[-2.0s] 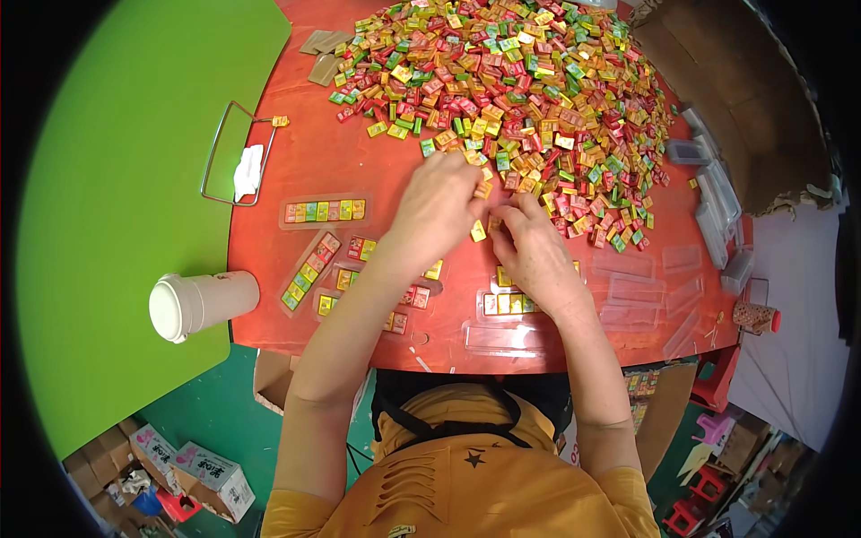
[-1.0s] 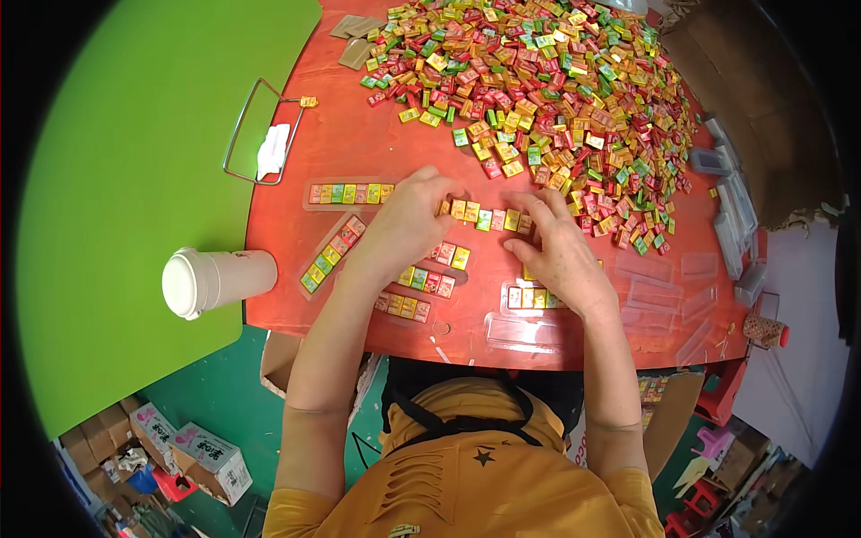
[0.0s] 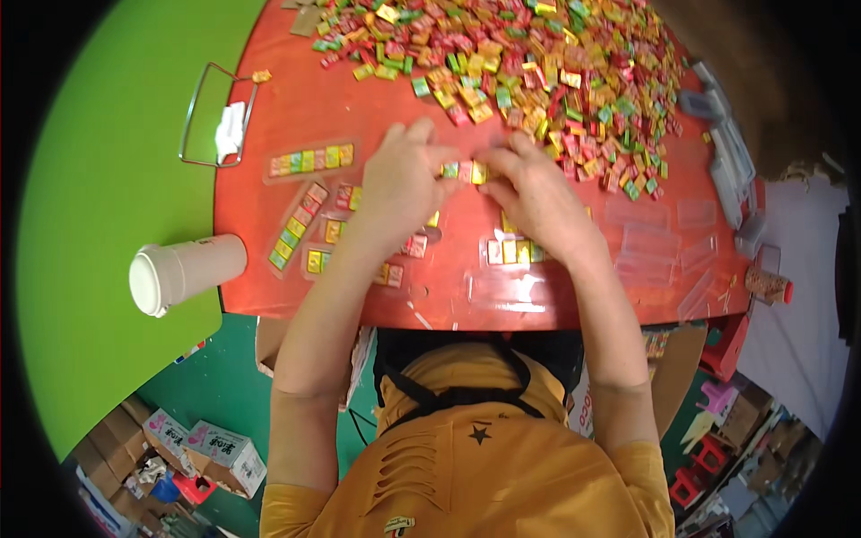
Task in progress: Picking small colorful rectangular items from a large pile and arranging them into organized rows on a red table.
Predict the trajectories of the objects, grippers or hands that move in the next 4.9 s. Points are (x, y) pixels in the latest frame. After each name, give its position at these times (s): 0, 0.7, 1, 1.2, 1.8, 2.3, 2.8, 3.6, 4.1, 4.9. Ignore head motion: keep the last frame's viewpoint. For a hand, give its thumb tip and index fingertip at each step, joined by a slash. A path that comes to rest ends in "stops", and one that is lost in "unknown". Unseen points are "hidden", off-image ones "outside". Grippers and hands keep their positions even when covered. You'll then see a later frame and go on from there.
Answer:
row of colorful wrapped candies: (465, 172) (516, 280) (518, 294) (516, 294) (522, 289) (511, 290) (513, 292) stops
left hand: (453, 192)/(457, 162) (502, 291)/(511, 261) (502, 309)/(510, 274) (481, 299)/(493, 275) (489, 304)/(484, 287) (477, 311)/(476, 288) (487, 301)/(481, 286) (507, 155)/(502, 141) (489, 185)/(492, 148) (453, 167)/(448, 142)
right hand: (490, 191)/(483, 158) (533, 292)/(533, 262) (543, 311)/(548, 283) (550, 306)/(552, 288) (557, 304)/(556, 289) (513, 318)/(494, 296) (538, 311)/(527, 293) (577, 169)/(580, 153) (518, 180)/(518, 163) (501, 132)/(500, 118)

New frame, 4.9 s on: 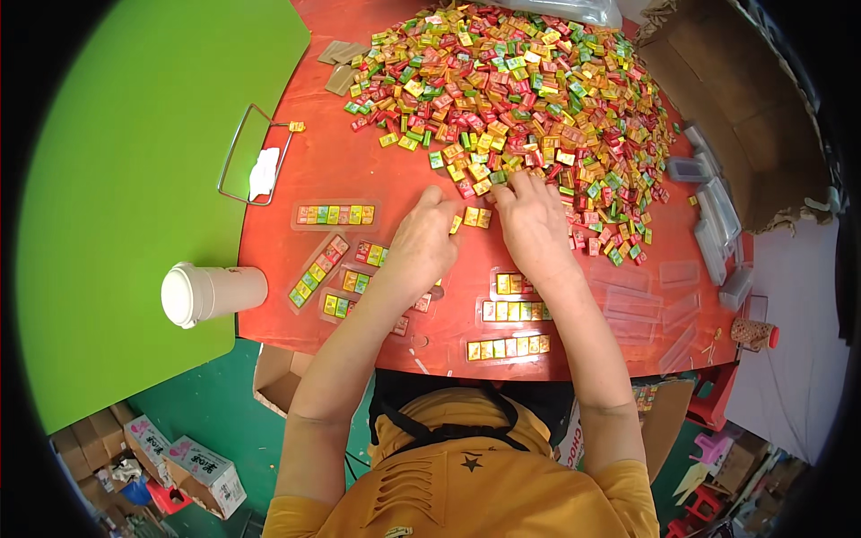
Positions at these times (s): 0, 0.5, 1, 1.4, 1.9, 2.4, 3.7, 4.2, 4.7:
left hand: (458, 233)/(456, 209) (467, 255)/(460, 235) (472, 247)/(471, 225) (478, 249)/(480, 217) (479, 249)/(476, 215) (469, 253)/(466, 226) (451, 242)/(449, 215) (471, 250)/(467, 222) (478, 247)/(474, 224)
right hand: (503, 203)/(503, 191) (484, 254)/(485, 242) (499, 241)/(497, 224) (520, 231)/(518, 214) (514, 235)/(513, 215) (528, 232)/(525, 213) (482, 256)/(485, 229) (501, 245)/(494, 221) (540, 231)/(541, 220)

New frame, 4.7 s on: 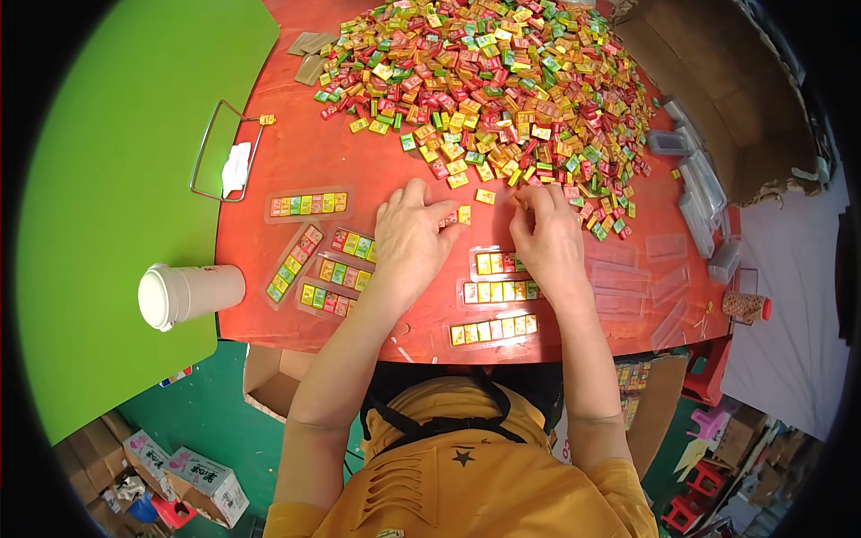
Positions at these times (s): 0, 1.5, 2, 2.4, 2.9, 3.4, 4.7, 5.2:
row of red and yellow wrapped candies: (455, 217) (439, 225) (445, 224) (450, 224) (447, 224) (447, 223) (436, 217) (438, 218)
left hand: (456, 229)/(451, 206) (440, 235)/(436, 213) (440, 240)/(437, 216) (441, 241)/(437, 217) (439, 239)/(434, 214) (422, 234)/(424, 204) (429, 230)/(423, 209) (430, 233)/(425, 210)
right hand: (519, 209)/(520, 198) (500, 223)/(493, 201) (489, 224)/(479, 207) (481, 231)/(474, 209) (470, 230)/(471, 204) (478, 232)/(475, 206) (562, 204)/(562, 196) (505, 189)/(519, 171)

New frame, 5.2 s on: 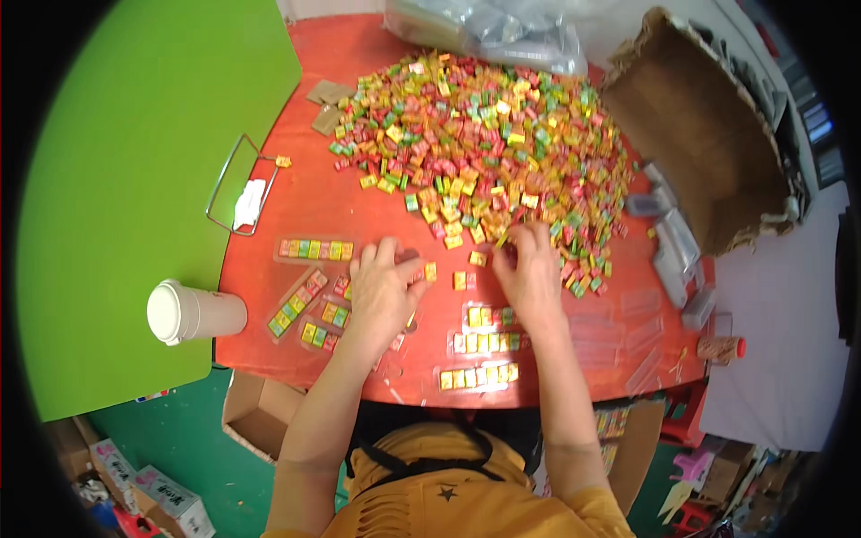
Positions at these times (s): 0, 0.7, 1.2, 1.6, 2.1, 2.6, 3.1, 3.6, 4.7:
row of red and yellow wrapped candies: (432, 273) (434, 272) (437, 275) (447, 276) (442, 280) (436, 278) (469, 284) (593, 310) (557, 303)
left hand: (424, 286)/(421, 265) (427, 284)/(426, 264) (430, 287)/(428, 265) (441, 291)/(439, 265) (423, 291)/(424, 266) (410, 293)/(412, 263) (447, 292)/(451, 267) (569, 321)/(575, 293) (560, 350)/(556, 318)
right hand: (494, 250)/(507, 234) (488, 275)/(485, 255) (461, 289)/(465, 262) (468, 287)/(465, 261) (446, 294)/(446, 268) (452, 291)/(449, 266) (472, 293)/(468, 272) (591, 323)/(591, 301) (562, 280)/(568, 277)

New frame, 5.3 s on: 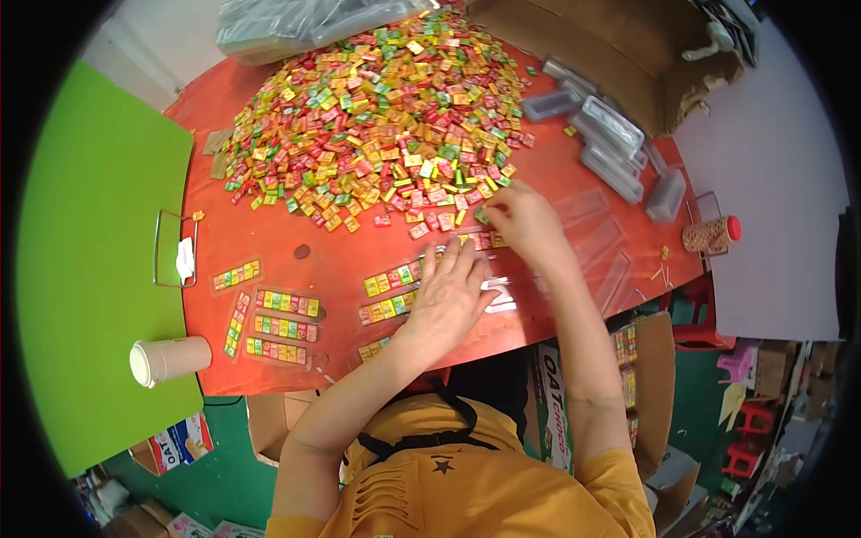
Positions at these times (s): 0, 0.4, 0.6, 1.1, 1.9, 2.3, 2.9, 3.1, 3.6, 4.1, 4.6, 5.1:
pile of colorful wrapped candies: (379, 118) (379, 118) (379, 118) (379, 118) (370, 120) (375, 126) (367, 127) (366, 128) (357, 122) (362, 121) (355, 128) (344, 128)
left hand: (491, 293)/(478, 263) (482, 292)/(471, 255) (479, 292)/(465, 258) (495, 290)/(484, 260) (350, 178)/(316, 134) (349, 120)/(339, 95) (289, 113)/(265, 115) (328, 89)/(298, 86) (408, 145)/(368, 95) (308, 129)/(272, 129) (394, 126)/(376, 96) (354, 169)/(334, 131)
right hand: (489, 212)/(496, 206) (467, 218)/(473, 208) (488, 211)/(489, 199) (670, 248)/(676, 240) (406, 156)/(403, 110) (400, 86)/(415, 56) (331, 119)/(332, 94) (390, 73)/(398, 48) (400, 57)/(421, 42) (343, 193)/(330, 142) (401, 94)/(412, 57) (377, 217)/(353, 161)

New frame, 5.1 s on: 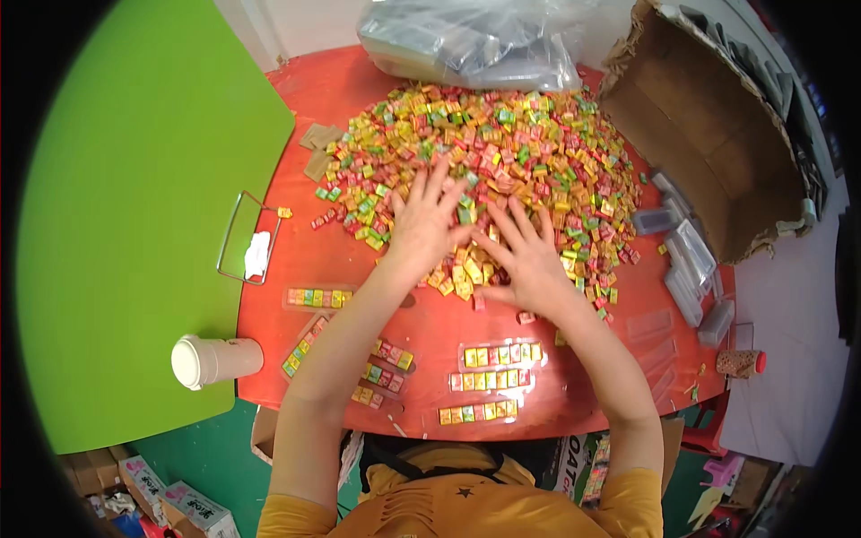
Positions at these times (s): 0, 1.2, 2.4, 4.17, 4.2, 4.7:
row of colorful wrapped candies: (478, 412) (481, 412) (453, 411) stops
clear plastic tray: (478, 412) (481, 414) (453, 411) stops
pile of colorful wrapped candies: (482, 188) (479, 212) stops
clear tray filled with candies: (502, 355) (493, 355) (478, 363) stops
left hand: (470, 228)/(461, 181) (484, 391)/(481, 357) (464, 260)/(459, 251) (460, 324)/(458, 301) (460, 322)/(458, 300) (449, 321)/(453, 298)
right hand: (482, 285)/(479, 225) (501, 381)/(510, 350) (497, 238)/(487, 222) (482, 300)/(487, 288) (481, 305)/(486, 293) (470, 326)/(472, 305)

